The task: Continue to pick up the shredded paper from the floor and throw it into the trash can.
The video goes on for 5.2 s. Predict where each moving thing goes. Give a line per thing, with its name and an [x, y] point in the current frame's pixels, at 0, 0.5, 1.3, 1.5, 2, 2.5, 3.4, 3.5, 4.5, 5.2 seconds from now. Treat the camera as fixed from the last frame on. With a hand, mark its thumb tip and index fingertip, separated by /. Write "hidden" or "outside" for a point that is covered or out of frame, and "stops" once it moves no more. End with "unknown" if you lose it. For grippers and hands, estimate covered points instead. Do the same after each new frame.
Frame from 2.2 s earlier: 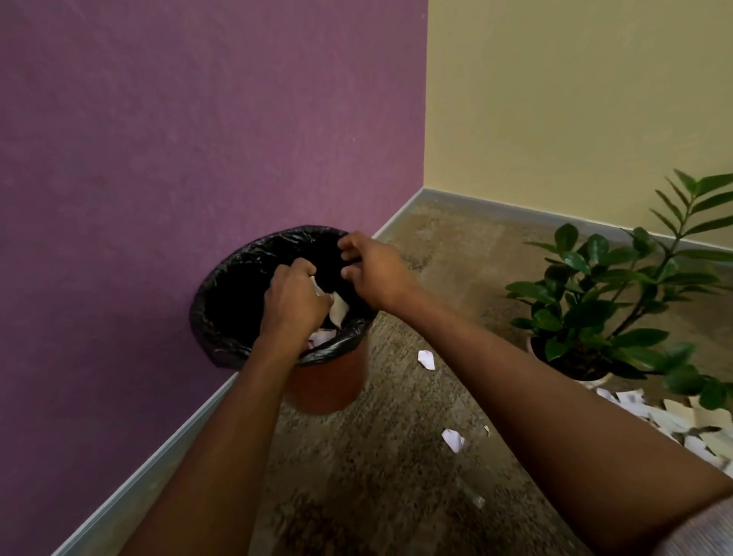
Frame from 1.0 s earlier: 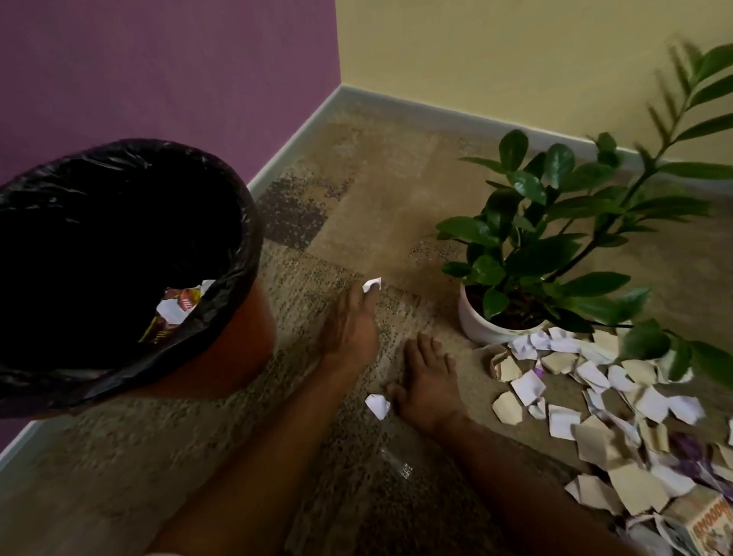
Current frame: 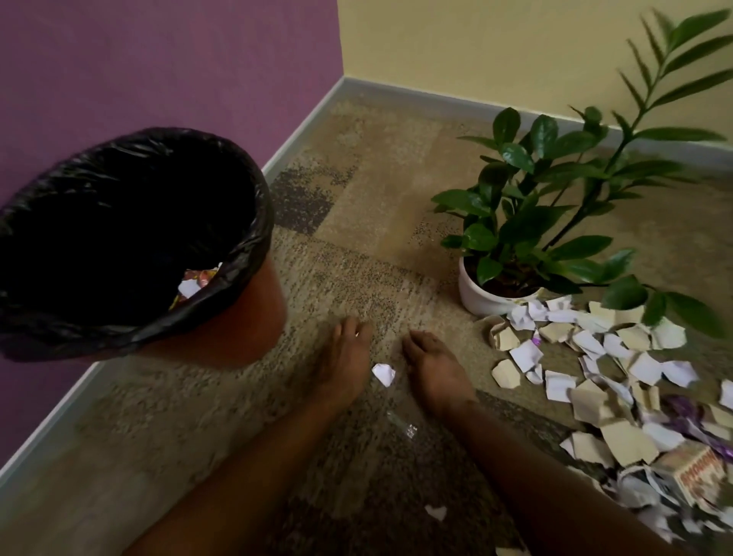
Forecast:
small white paper scrap: [356, 335] [376, 371] [374, 390] [361, 388] [362, 393] [366, 388] [338, 206] [298, 183] hidden hidden
small white paper scrap: [384, 374] [387, 391] [365, 417] [358, 410] [346, 419] [355, 398] [345, 254] [308, 233] hidden hidden
clear plastic scrap: [403, 425] hidden hidden hidden hidden hidden [376, 235] [359, 222] [269, 212] hidden
left hand: [367, 349]/[369, 326] [391, 393]/[392, 385] [357, 391]/[367, 387] [346, 398]/[352, 391] [360, 434]/[355, 398] [359, 405]/[357, 403] [328, 231]/[329, 234] [283, 207]/[285, 206] [179, 185]/[193, 173] outside/[461, 470]
right hand: [409, 361]/[403, 332] [401, 419]/[388, 393] [430, 371]/[427, 376] [424, 374]/[418, 377] [420, 368]/[411, 363] [429, 381]/[424, 376] [384, 240]/[378, 241] [363, 229]/[359, 229] [293, 188]/[272, 193] outside/[511, 453]

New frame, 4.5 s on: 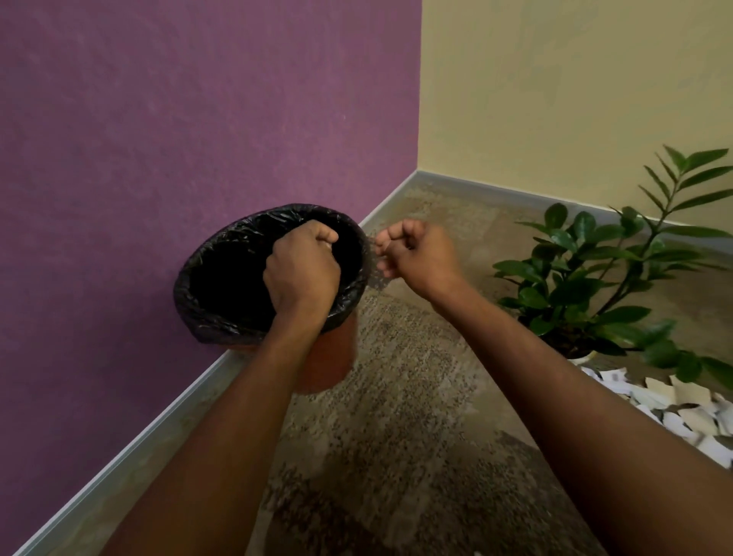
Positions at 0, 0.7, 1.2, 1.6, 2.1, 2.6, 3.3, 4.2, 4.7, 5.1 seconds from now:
small bunch of white and beige paper scraps: outside outside outside outside [525, 535] [505, 516] [473, 323] [316, 272] hidden hidden
left hand: [327, 239]/[336, 233] outside/[510, 518] outside outside/[557, 545] outside/[509, 506] [498, 512]/[500, 501] [469, 325]/[464, 323] [298, 274]/[305, 264] [415, 258]/[420, 254] [523, 464]/[538, 450]
right hand: [395, 247]/[384, 249] outside/[561, 507] outside outside/[564, 538] outside/[521, 500] [502, 527]/[499, 502] [472, 334]/[470, 322] [324, 280]/[308, 256] [429, 269]/[417, 249] [597, 477]/[585, 446]

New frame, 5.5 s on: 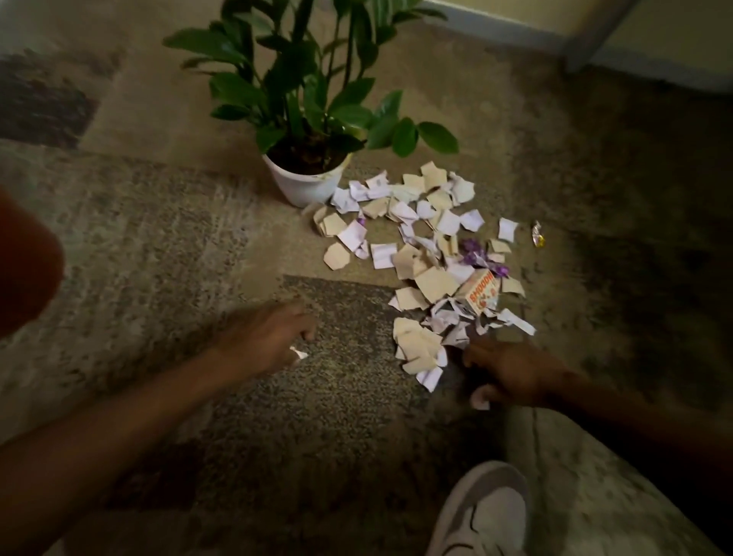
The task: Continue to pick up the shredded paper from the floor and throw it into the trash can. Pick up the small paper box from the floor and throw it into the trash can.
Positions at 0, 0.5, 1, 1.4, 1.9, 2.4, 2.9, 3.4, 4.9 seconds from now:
bunch of mostly beige paper scraps: [419, 349] [419, 349] [392, 335] [363, 294] [352, 270] [228, 167] outside outside hidden
left hand: [296, 366]/[309, 340] [311, 354]/[308, 350] [363, 362]/[371, 315] [362, 316]/[353, 280] [358, 276]/[338, 264] [230, 181]/[212, 178] outside outside [382, 317]/[396, 246]
right hand: [467, 403]/[464, 367] [474, 397]/[468, 383] [397, 350]/[398, 317] [364, 309]/[366, 265] [348, 280]/[351, 261] [256, 193]/[248, 168] outside outside [490, 320]/[487, 243]

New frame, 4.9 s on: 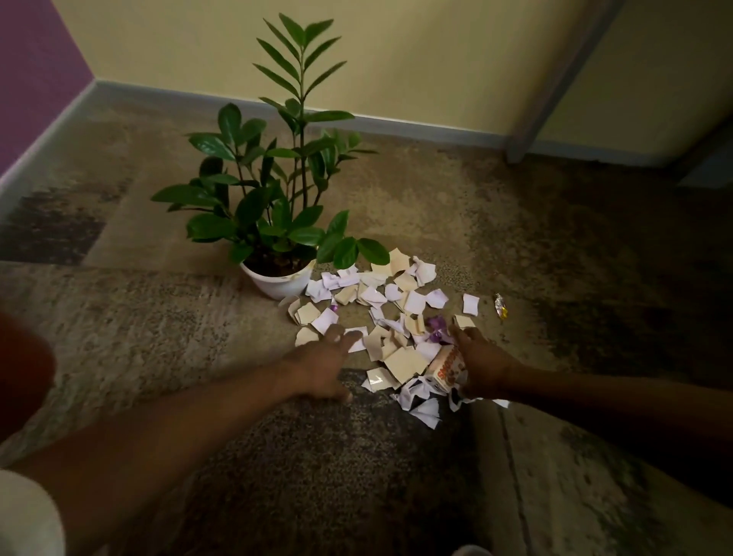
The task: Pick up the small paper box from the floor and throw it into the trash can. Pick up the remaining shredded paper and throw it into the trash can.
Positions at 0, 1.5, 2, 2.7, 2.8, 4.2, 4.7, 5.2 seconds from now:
small printed paper box: [447, 368] [379, 334] [228, 314] outside outside hidden hidden hidden
left hand: [353, 402]/[364, 331] [337, 329]/[340, 318] [188, 293]/[177, 288] outside outside [259, 343]/[266, 324] [313, 420]/[316, 350] [357, 418]/[353, 356]
right hand: [460, 397]/[449, 321] [375, 359]/[374, 313] [212, 348]/[215, 287] outside outside [369, 332]/[362, 337] [461, 394]/[437, 340] [463, 420]/[459, 357]

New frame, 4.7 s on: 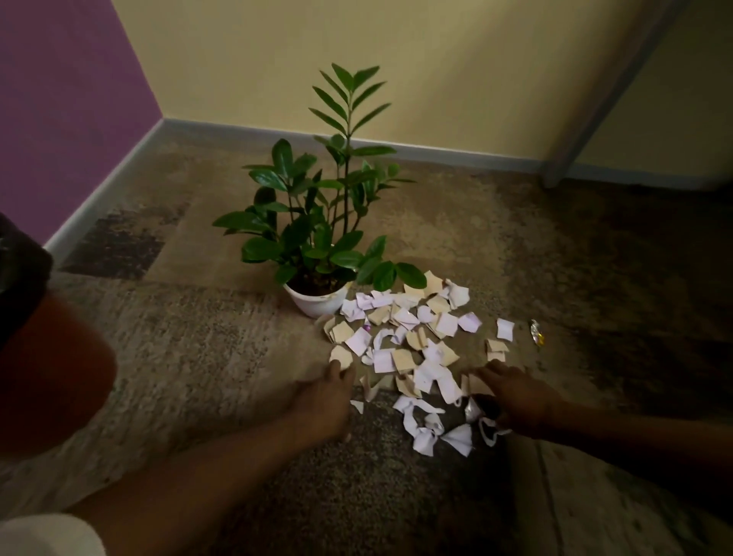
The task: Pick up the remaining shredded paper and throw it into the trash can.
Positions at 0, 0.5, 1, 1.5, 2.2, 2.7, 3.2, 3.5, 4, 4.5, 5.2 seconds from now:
bunch of white paper strips and beige scraps: [433, 383] [433, 383] [419, 406] [393, 377] [84, 233] outside outside outside hidden hidden hidden
left hand: [345, 438]/[349, 368] [387, 439]/[385, 377] [410, 431]/[405, 389] [394, 383]/[388, 371] [70, 270]/[74, 260] outside outside outside [167, 263]/[159, 259] [313, 395]/[316, 363] [315, 398]/[311, 344]
right hand: [495, 421]/[470, 364] [497, 449]/[493, 383] [435, 409]/[426, 382] [405, 381]/[400, 376] [96, 259]/[88, 247] outside outside outside [174, 233]/[151, 245] [362, 398]/[357, 380] [420, 462]/[441, 400]

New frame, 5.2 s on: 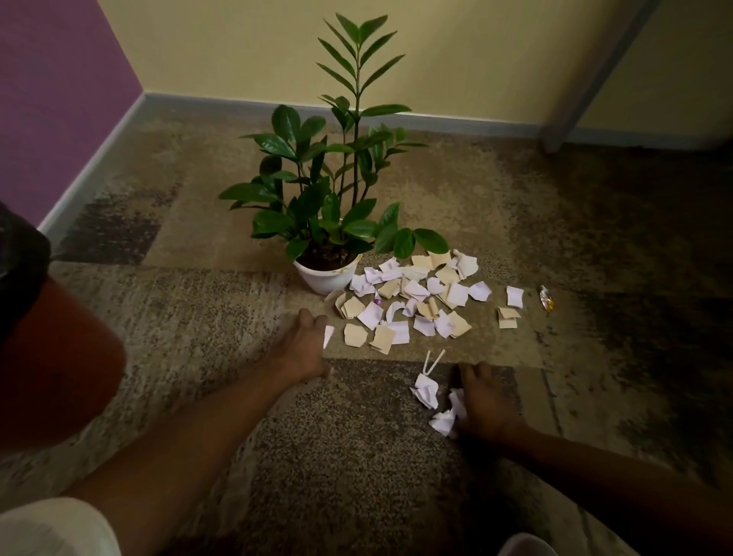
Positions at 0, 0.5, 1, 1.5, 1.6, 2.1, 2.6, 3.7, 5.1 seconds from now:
bunch of crumpled white and beige paper scraps: [378, 338] [383, 353] [370, 357] [292, 327] [247, 317] outside outside hidden hidden
left hand: [332, 373]/[323, 321] [374, 375]/[374, 323] [381, 367]/[376, 345] [316, 322]/[301, 323] [286, 312]/[272, 316] outside outside [299, 379]/[298, 338] [340, 344]/[342, 315]
right hand: [440, 428]/[456, 369] [386, 386]/[395, 336] [380, 355]/[386, 361] [315, 322]/[316, 318] [283, 311]/[282, 308] outside outside [363, 350]/[358, 341] [359, 326]/[355, 306]

